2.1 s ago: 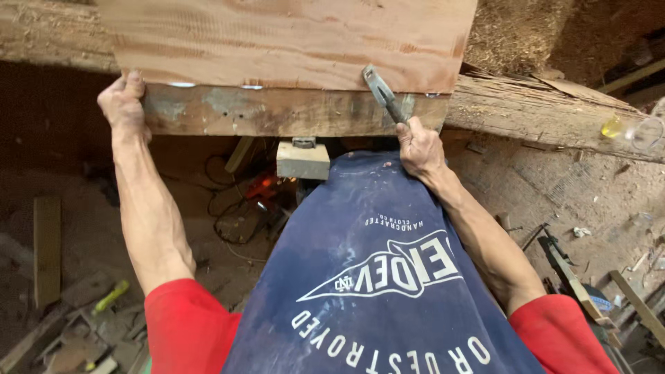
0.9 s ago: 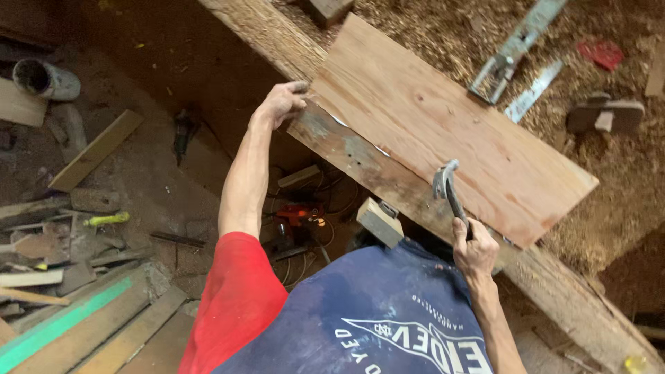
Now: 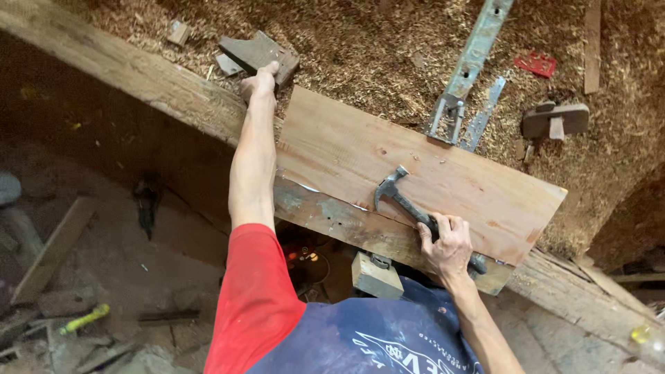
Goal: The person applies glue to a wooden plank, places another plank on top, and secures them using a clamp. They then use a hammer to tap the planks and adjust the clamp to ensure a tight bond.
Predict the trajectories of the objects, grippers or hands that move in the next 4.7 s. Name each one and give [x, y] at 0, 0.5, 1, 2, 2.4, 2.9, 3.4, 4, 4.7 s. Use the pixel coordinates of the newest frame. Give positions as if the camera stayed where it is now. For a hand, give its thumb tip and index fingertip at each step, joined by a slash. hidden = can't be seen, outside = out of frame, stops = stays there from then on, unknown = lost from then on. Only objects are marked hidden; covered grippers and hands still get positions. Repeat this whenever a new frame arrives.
claw hammer: [418, 214] [397, 192] [385, 185] [385, 185] [385, 185] [385, 185] [402, 193] [494, 258] [476, 247]
dark notched wooden block: [260, 54] [292, 60] [453, 241] [462, 226] [464, 236] [474, 237] [497, 249] stops
glued pair of wooden planks: [410, 189] [410, 189] [410, 189] [406, 170] [420, 181] [429, 183] [447, 217] stops
left hand: [277, 57]/[254, 57] [316, 73]/[291, 54] [467, 262]/[467, 231] [303, 175]/[278, 181] [293, 150]/[279, 149] [276, 151]/[271, 151] [286, 164]/[283, 165] [290, 153]/[286, 154] [285, 155]/[280, 159]
right hand: [421, 225]/[433, 214] [434, 199]/[457, 181] [528, 267]/[517, 250] [489, 232]/[486, 246] [489, 239]/[488, 249] [497, 240]/[506, 246] [436, 225]/[444, 216] [504, 290]/[495, 283] [495, 281]/[483, 278]

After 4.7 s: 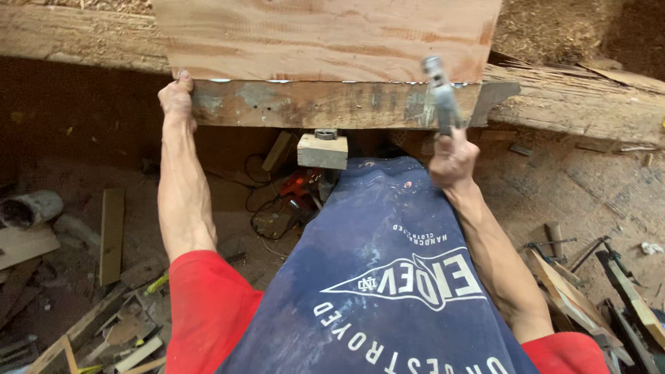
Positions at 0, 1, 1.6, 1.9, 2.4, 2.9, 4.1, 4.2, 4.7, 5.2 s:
claw hammer: [445, 104] [374, 96] [342, 104] [349, 108] [458, 123] [566, 146] [542, 166] stops
metal bar clamp with screw handle: [324, 163] [324, 163] [324, 163] [324, 163] [324, 163] [324, 163] [348, 207] [343, 211] [337, 193] [326, 184]
left hand: [187, 71]/[192, 79] [197, 68]/[205, 79] [178, 74]/[185, 77] [176, 77]/[182, 81] [190, 93]/[188, 77] [307, 145]/[290, 133] [354, 170]/[346, 162] [352, 169]/[346, 161] [348, 144]/[347, 139] unknown
right hand: [441, 130]/[438, 135] [370, 119]/[382, 127] [348, 118]/[363, 124] [358, 124]/[372, 133] [457, 146]/[462, 149] [554, 156]/[557, 159] [353, 249]/[357, 220] [339, 246]/[349, 220] [331, 213]/[346, 206] [338, 229]/[346, 226]

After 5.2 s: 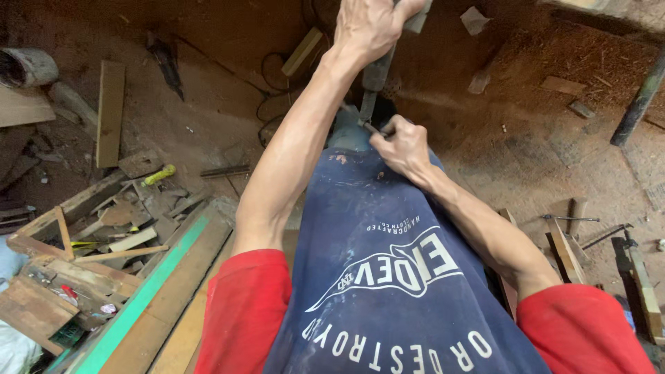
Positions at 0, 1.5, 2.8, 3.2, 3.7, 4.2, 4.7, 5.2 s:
metal bar clamp with screw handle: [375, 73] [397, 97] [396, 106] [390, 110] [382, 110] [387, 105] [384, 101] [387, 119]
right hand: [378, 135]/[388, 134] [426, 137]/[419, 136] [343, 176]/[343, 169] [410, 201]/[394, 194] [462, 182]/[450, 180] [439, 167]/[430, 153] [355, 103]/[362, 98] [350, 104]/[343, 108]

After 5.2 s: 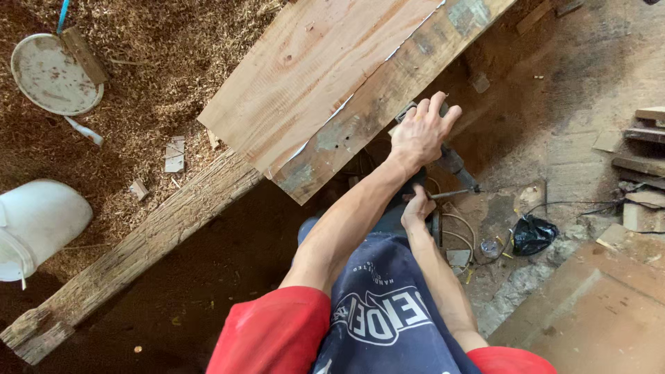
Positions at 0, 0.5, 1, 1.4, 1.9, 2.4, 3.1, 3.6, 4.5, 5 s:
metal bar clamp with screw handle: [450, 160] [450, 161] [446, 158] [444, 156] [435, 148] [428, 150] [404, 152] [415, 150] [426, 146] [433, 144]
left hand: [433, 136]/[456, 107] [429, 140]/[454, 111] [429, 145]/[450, 110] [431, 136]/[446, 106] [446, 188]/[437, 180] [443, 195]/[447, 197] [453, 184]/[452, 177] [465, 185]/[461, 185] [474, 161]/[478, 180] [474, 156]/[472, 177]
right hand: [417, 182]/[417, 189] [413, 200]/[413, 207] [410, 216]/[413, 223] [419, 219]/[418, 225] [451, 196]/[442, 195] [466, 133]/[465, 143] [468, 142]/[472, 139] [469, 138]/[474, 141] [480, 134]/[482, 136] [474, 196]/[482, 198]

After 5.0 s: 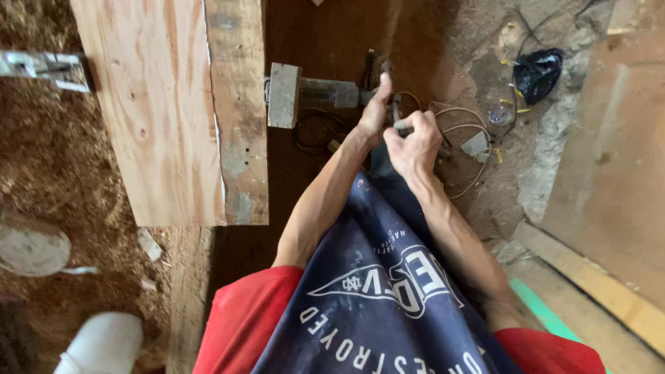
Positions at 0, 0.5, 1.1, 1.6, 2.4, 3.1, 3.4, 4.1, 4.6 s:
metal bar clamp with screw handle: [327, 95] [306, 93] [313, 76] [324, 74] [358, 38] [355, 34] [350, 28] [346, 23] [403, 33]
glued pair of wooden planks: [177, 93] [177, 93] [177, 93] [177, 93] [177, 3] [186, 44] [187, 42] outside [269, 49]
left hand: [384, 73]/[399, 94] [362, 69]/[377, 77] [380, 62]/[388, 76] [391, 62]/[397, 78] [253, 170]/[254, 173] [245, 166]/[245, 167] [258, 164]/[251, 161] [256, 176]/[240, 169] [137, 214]/[140, 218]
right hand: [396, 128]/[403, 127] [384, 144]/[384, 146] [384, 114]/[392, 137] [381, 109]/[389, 127] [363, 79]/[373, 43] [365, 62]/[364, 30] [367, 55]/[363, 24] [360, 52]/[356, 30] [353, 133]/[351, 117]

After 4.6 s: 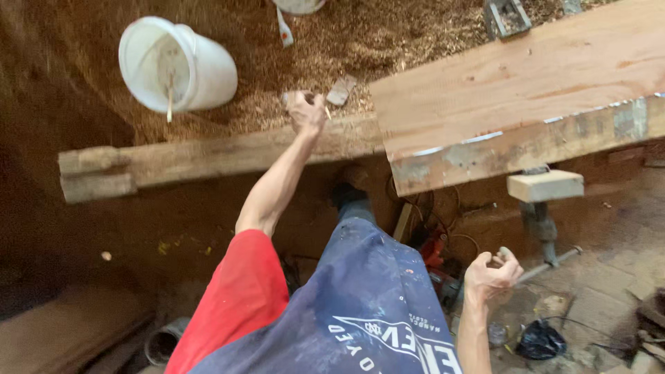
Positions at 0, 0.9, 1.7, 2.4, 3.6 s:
small white glue bottle: [284, 29] [362, 109] [592, 249] [578, 248] [572, 211]
left hand: [320, 97]/[310, 98] [341, 118]/[338, 116] [425, 165]/[424, 147] [527, 215]/[521, 215] [470, 167]/[466, 167]
right hand: [492, 254]/[505, 249] [459, 217]/[466, 211] [537, 230]/[523, 210] [503, 229]/[497, 224] [535, 198]/[526, 197]

